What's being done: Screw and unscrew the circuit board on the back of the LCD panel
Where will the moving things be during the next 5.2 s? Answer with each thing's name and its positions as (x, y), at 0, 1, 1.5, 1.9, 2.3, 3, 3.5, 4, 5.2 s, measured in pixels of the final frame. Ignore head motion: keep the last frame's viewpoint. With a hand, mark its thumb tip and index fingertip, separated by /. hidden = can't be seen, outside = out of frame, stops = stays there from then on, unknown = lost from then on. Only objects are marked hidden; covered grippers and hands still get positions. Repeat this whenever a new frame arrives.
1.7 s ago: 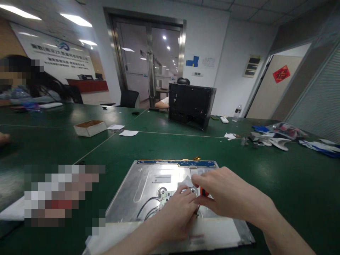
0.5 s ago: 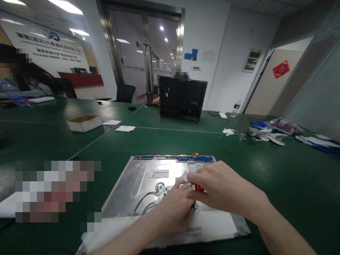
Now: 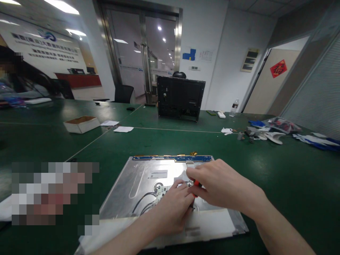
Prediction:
orange and black screwdriver: (196, 184) (195, 194) (197, 191) (197, 193) (198, 189) stops
right hand: (192, 187)/(195, 185) (188, 185)/(194, 184) (200, 194)/(194, 188) (190, 182)/(198, 182) (201, 194)/(195, 186) (195, 190)/(193, 182) (198, 193)/(191, 184) (197, 188)/(192, 183) (196, 190)/(193, 187)

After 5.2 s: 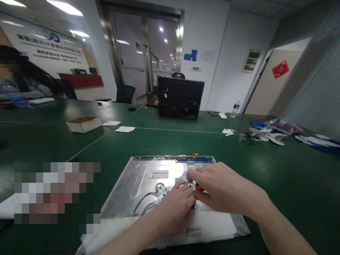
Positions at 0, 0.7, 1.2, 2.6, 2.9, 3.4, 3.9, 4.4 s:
orange and black screwdriver: (199, 188) (198, 186) (200, 184) (200, 190) (199, 196) (199, 190) (198, 188) (199, 181)
right hand: (197, 190)/(195, 187) (194, 186)/(195, 183) (194, 184)/(198, 184) (201, 193)/(195, 186) (196, 187)/(199, 186) (197, 194)/(196, 188) (199, 192)/(194, 186) (191, 180)/(190, 172)

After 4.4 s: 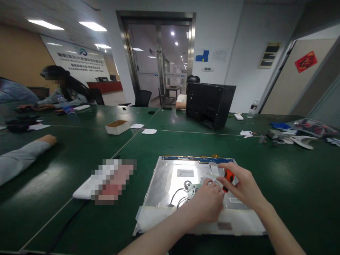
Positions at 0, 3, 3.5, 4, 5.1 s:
right hand: (220, 178)/(218, 171) (226, 175)/(224, 167) (226, 174)/(224, 168) (225, 174)/(223, 168) (231, 183)/(226, 173)

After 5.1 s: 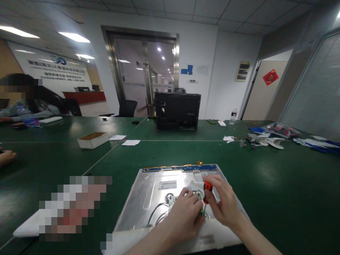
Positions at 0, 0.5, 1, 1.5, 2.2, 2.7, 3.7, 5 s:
orange and black screwdriver: (207, 193) (206, 191) (206, 188) (210, 190) (207, 190) (212, 187) (209, 187) (209, 190)
right hand: (210, 191)/(203, 180) (206, 191)/(202, 178) (206, 190)/(202, 178) (207, 191)/(208, 178) (205, 190)/(204, 178) (208, 187)/(211, 175) (210, 191)/(207, 177) (207, 191)/(207, 179)

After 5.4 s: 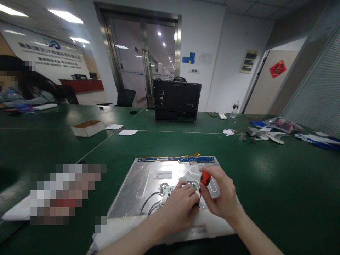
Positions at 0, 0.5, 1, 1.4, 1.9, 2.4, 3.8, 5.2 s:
orange and black screwdriver: (205, 181) (204, 181) (207, 184) (203, 182) (205, 185) (204, 184) (204, 185) (223, 189)
left hand: (197, 207)/(202, 206) (198, 208)/(202, 206) (198, 207)/(203, 204) (197, 207)/(201, 206) (197, 207)/(202, 206) (198, 206)/(202, 204) (197, 206)/(201, 206) (141, 200)/(144, 186)
right hand: (204, 185)/(202, 170) (204, 185)/(201, 171) (203, 185)/(204, 173) (204, 186)/(201, 171) (202, 187)/(200, 174) (204, 189)/(201, 171) (202, 189)/(198, 173) (223, 189)/(217, 186)

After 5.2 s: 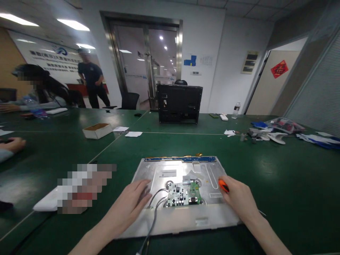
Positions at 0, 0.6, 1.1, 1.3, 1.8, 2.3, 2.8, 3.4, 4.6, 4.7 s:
orange and black screwdriver: (224, 186) (219, 198) (234, 189) (234, 182) (249, 180) (259, 170) (252, 173) (269, 180) (249, 184) (251, 183)
LCD panel with circuit board: (180, 192) (180, 192) (202, 189) (215, 189) (234, 187) (244, 184) (258, 181) (264, 179) (279, 178) (281, 178)
left hand: (149, 196)/(151, 183) (131, 208)/(135, 191) (154, 210)/(157, 187) (173, 211)/(173, 188) (200, 210)/(195, 187) (216, 204)/(206, 183) (238, 199)/(224, 180) (246, 195)/(232, 176) (239, 186)/(241, 179) (234, 183)/(237, 178)
right hand: (224, 186)/(219, 183) (220, 198)/(213, 192) (231, 189)/(230, 190) (228, 179)/(231, 183) (246, 177)/(245, 180) (257, 169)/(258, 172) (248, 173)/(249, 175) (260, 181)/(257, 178) (244, 182)/(249, 187) (247, 181)/(251, 187)

